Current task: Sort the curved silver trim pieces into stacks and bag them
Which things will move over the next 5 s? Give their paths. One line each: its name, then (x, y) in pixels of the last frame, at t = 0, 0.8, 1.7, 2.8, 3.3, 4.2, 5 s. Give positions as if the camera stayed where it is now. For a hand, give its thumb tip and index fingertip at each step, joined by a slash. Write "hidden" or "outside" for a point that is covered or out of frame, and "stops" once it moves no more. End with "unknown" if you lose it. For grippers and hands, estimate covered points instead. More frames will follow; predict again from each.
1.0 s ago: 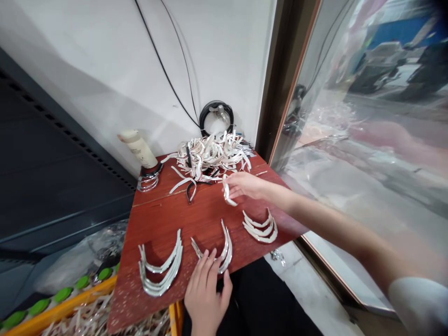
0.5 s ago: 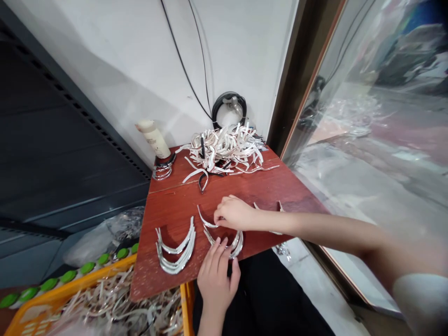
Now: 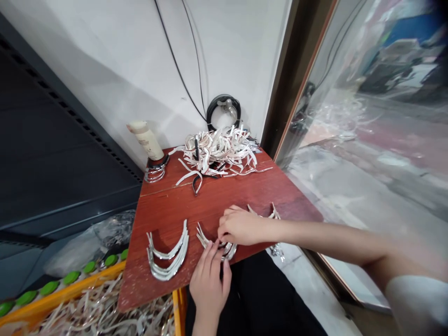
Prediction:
curved silver trim piece: (255, 171) (263, 170) (244, 190) (246, 178) (222, 204) (208, 237) hidden
right hand: (222, 239)/(222, 242) (271, 169)/(267, 170) (247, 190)/(246, 194) (252, 179)/(251, 180) (228, 196)/(232, 195) (220, 235)/(222, 241) (223, 187)/(224, 188)

